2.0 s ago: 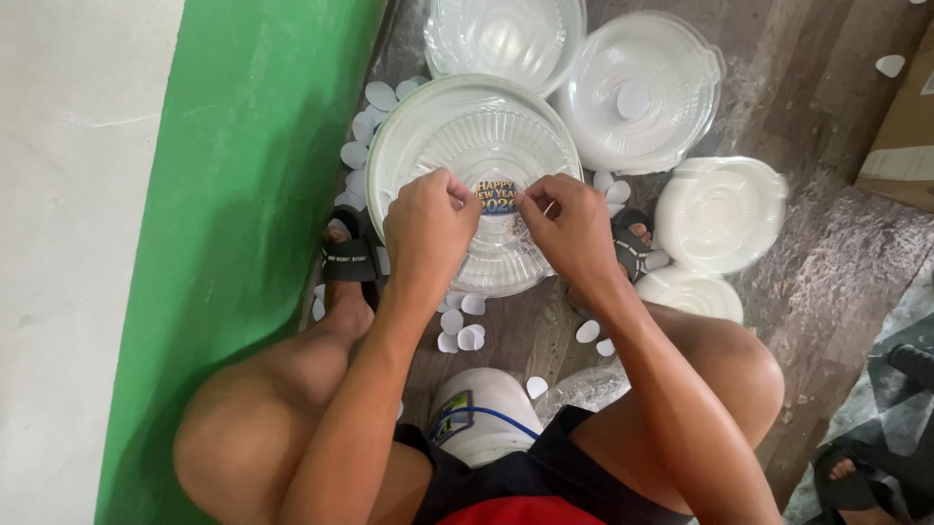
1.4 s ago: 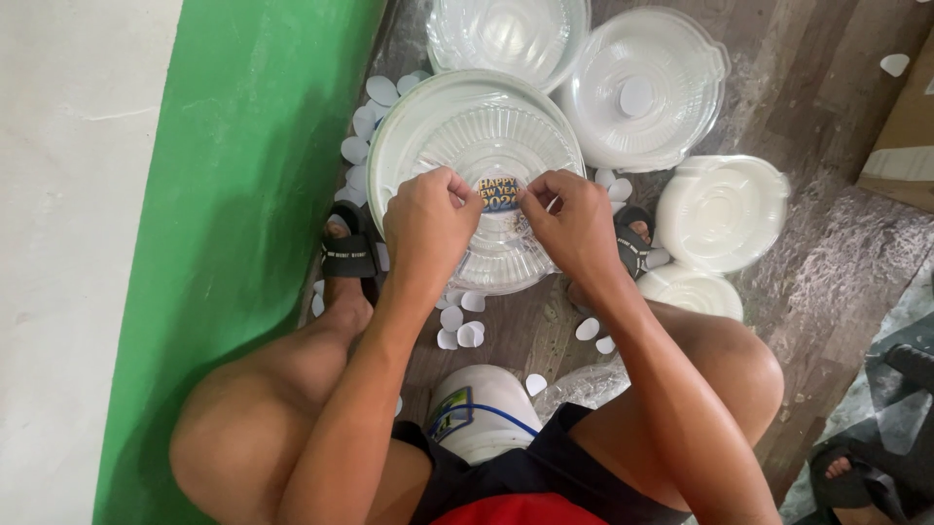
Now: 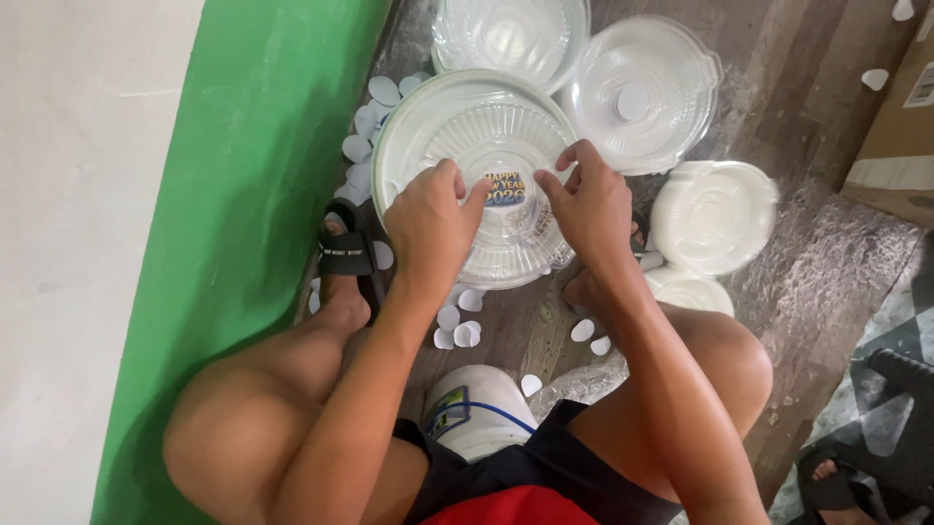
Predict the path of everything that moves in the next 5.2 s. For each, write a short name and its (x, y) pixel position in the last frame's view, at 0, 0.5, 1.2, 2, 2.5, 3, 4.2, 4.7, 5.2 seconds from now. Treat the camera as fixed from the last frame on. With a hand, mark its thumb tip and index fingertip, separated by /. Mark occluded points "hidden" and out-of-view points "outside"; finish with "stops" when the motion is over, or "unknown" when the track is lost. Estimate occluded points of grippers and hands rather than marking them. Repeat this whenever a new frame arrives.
clear plastic dome lid: (493, 194) (501, 193) (497, 191) (498, 190) (498, 197) (493, 193) (508, 189) (502, 187) (501, 160)
round Happy New Year sticker: (504, 188) (505, 188) (504, 186) (501, 185) (506, 192) (499, 185) (514, 182) (512, 178) (505, 114)
left hand: (487, 187)/(459, 199) (491, 198)/(468, 204) (248, 300)/(267, 309) (261, 305)/(314, 324) (244, 343)/(289, 347) (239, 383)/(260, 362) (479, 148)/(415, 156) (478, 160)/(416, 160) (384, 109)/(400, 129)
right hand: (540, 177)/(561, 172) (551, 197)/(561, 183) (561, 218)/(594, 180) (560, 225)/(590, 186) (532, 230)/(592, 171) (526, 219)/(583, 185) (560, 207)/(602, 192) (555, 220)/(587, 201) (631, 220)/(634, 175)

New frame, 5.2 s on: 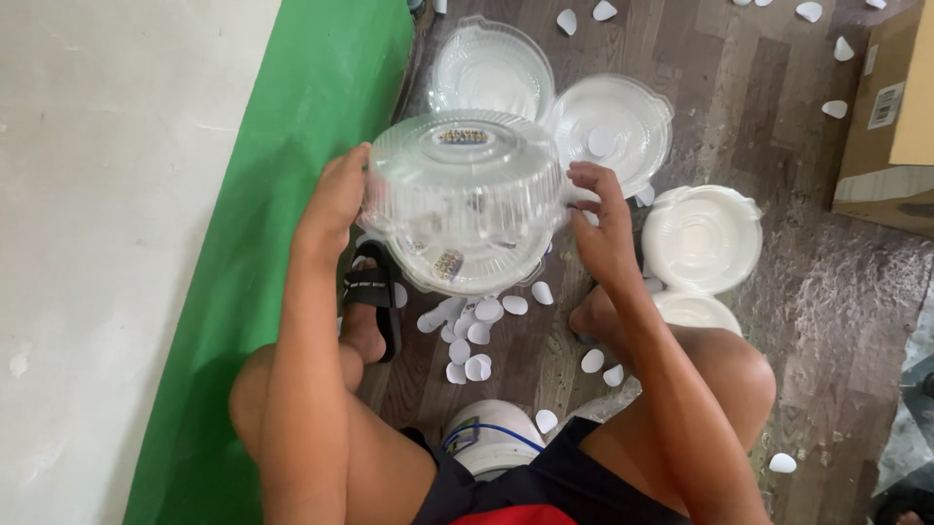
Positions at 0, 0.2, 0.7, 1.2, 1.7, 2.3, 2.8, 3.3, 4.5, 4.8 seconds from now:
clear plastic dome lid: (464, 172) (469, 152) (478, 125) (468, 131) (448, 127) (412, 131) (511, 66) (506, 137) (534, 150) (528, 169)
round Happy New Year sticker: (463, 137) hidden hidden hidden hidden hidden (507, 48) (512, 141) (518, 168) (517, 176)
left hand: (372, 140)/(389, 160) (354, 127)/(390, 159) (358, 121)/(392, 148) (358, 119)/(396, 147) (341, 102)/(386, 133) (337, 136)/(374, 154) (389, 144)/(400, 162) (435, 180)/(426, 184) (478, 183)/(476, 162) (484, 194)/(488, 164)
right hand: (578, 213)/(570, 173) (547, 203)/(583, 144) (533, 181)/(586, 136) (533, 180)/(573, 134) (537, 171)/(569, 137) (532, 166)/(564, 136) (515, 159)/(544, 110) (510, 223)/(511, 211) (472, 203)/(472, 180) (468, 203)/(476, 194)

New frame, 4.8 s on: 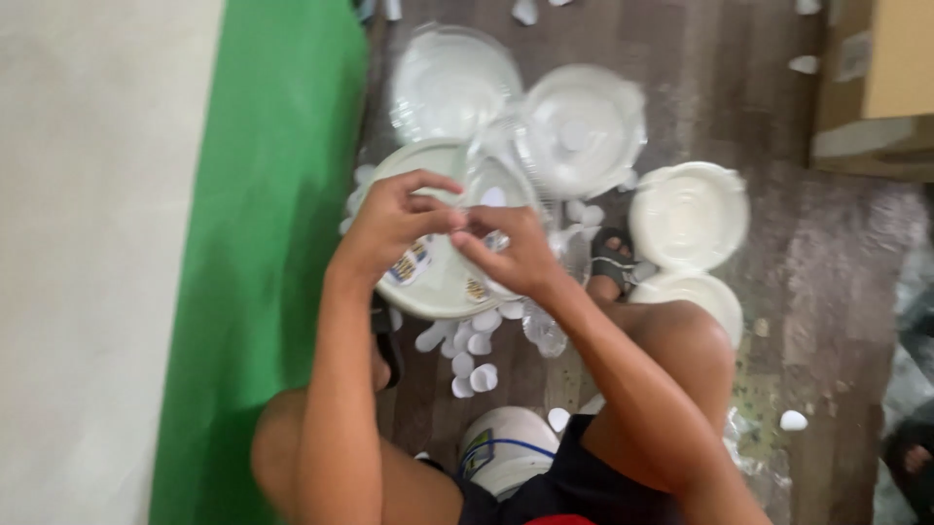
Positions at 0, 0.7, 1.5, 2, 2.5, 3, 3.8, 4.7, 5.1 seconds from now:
clear plastic dome lid: (504, 190) (507, 189) (510, 194) (515, 187) (510, 197) (531, 167) (522, 155) (350, 130) (405, 194)
clear plastic dome lid: hidden hidden hidden hidden hidden hidden hidden (725, 60) (672, 112)
round Happy New Year sticker: (493, 198) (491, 198) (494, 199) (496, 199) (495, 202) (510, 180) (506, 180) (395, 147) (422, 202)
left hand: (461, 223)/(461, 188) (466, 217)/(460, 191) (468, 217)/(463, 186) (456, 216)/(459, 184) (447, 200)/(446, 171) (486, 207)/(488, 157) (463, 205)/(460, 154) (320, 254)/(296, 212) (356, 268)/(332, 221)
right hand: (447, 235)/(454, 221) (461, 218)/(453, 229) (465, 210)/(460, 226) (458, 222)/(453, 222) (459, 229)/(453, 221) (496, 207)/(482, 200) (462, 236)/(475, 195) (816, 133)/(797, 116) (603, 228)/(583, 223)

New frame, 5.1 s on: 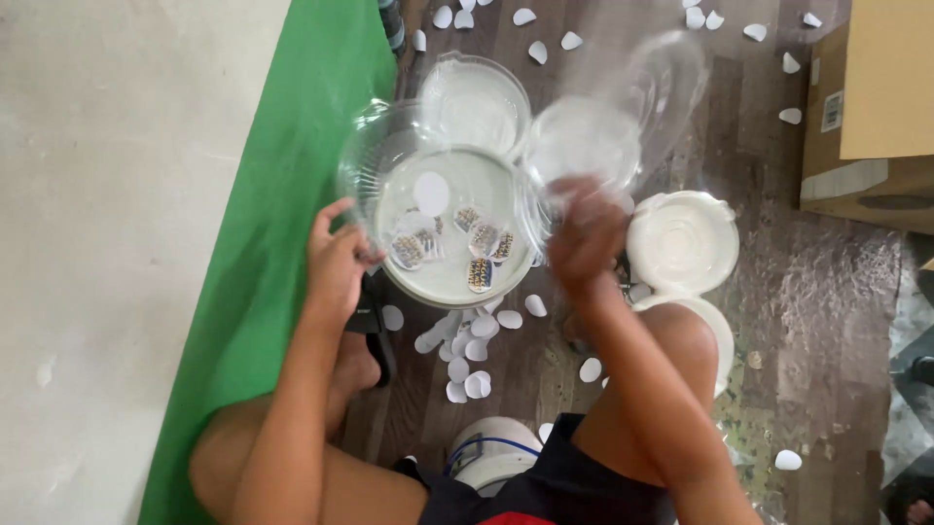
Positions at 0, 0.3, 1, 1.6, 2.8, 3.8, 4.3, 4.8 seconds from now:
clear plastic dome lid: (416, 182) (443, 93) (568, 118) (585, 158) (586, 156) (571, 155) stops
clear plastic dome lid: (642, 109) (338, 156) (336, 171) (349, 207) (333, 219) (534, 136) (450, 152) (460, 208)
round Happy New Year sticker: (430, 194) hidden hidden (589, 160) (586, 169) hidden hidden hidden
left hand: (365, 247)/(349, 204) (390, 175)/(397, 138) (600, 187)/(581, 182) (651, 143)/(644, 145) (616, 196)/(615, 202) (406, 243)/(397, 250) (391, 182)/(352, 133) (351, 129)/(371, 126)
right hand: (583, 206)/(568, 205) (457, 264)/(452, 266) (462, 261)/(460, 270) (467, 271)/(476, 278) (454, 298)/(439, 304) (605, 172)/(608, 194) (542, 210)/(551, 195) (521, 221)/(524, 186)

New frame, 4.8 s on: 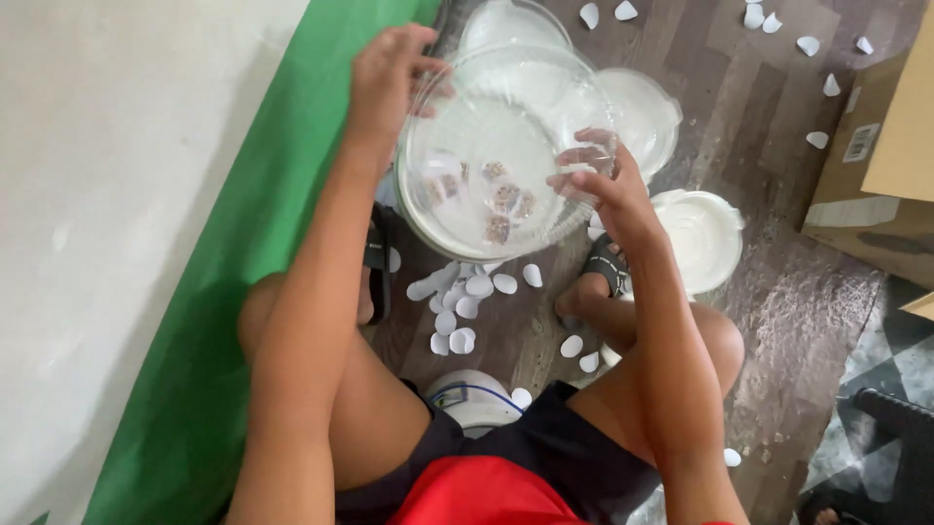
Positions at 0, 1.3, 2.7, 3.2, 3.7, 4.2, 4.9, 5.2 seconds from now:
clear plastic dome lid: (508, 150) (547, 159) (482, 170) stops
round Happy New Year sticker: hidden (440, 164) (513, 171) (492, 143) (490, 168) (483, 172) stops
left hand: (421, 32)/(437, 36) (427, 198)/(422, 183) (507, 183)/(514, 181) (501, 162)/(502, 143) (494, 154)/(494, 145) (490, 153)/(486, 154) stops
right hand: (572, 175)/(578, 140) (604, 191)/(610, 197) (531, 176)/(522, 164) (497, 152)/(498, 139) (495, 159)/(493, 145) (489, 165)/(487, 155) (491, 169)/(488, 165) (489, 173)/(489, 165)

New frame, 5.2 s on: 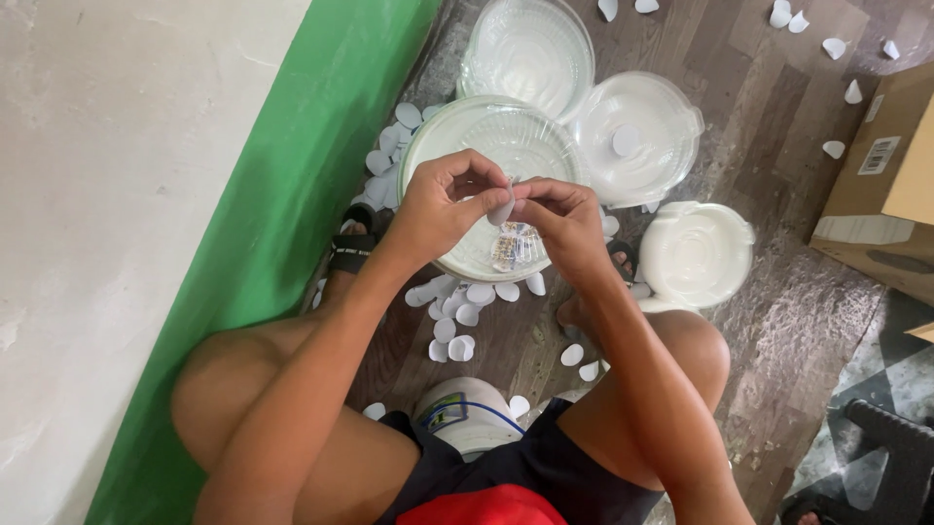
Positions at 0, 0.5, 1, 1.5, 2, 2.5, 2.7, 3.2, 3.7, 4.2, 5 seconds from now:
round Happy New Year sticker: (502, 207) (501, 208) (515, 187) (525, 244) (509, 350) (542, 347) (548, 351) (573, 367) (565, 383) (571, 361) (571, 343)
left hand: (512, 195)/(507, 186) (516, 199)/(509, 175) (522, 190)/(505, 172) (537, 260)/(525, 259) (521, 382)/(509, 390) (547, 372)/(543, 367) (559, 381)/(550, 375) (576, 396)/(569, 386) (568, 409)/(549, 421) (579, 376)/(560, 386) (582, 360)/(566, 362)
right hand: (508, 205)/(508, 195) (507, 207)/(508, 198) (520, 198)/(518, 188) (529, 264)/(536, 224) (513, 368)/(521, 347) (542, 361)/(550, 335) (548, 361)/(558, 335) (573, 388)/(586, 358) (567, 392)/(573, 386) (572, 370)/(589, 356) (572, 354)/(585, 344)

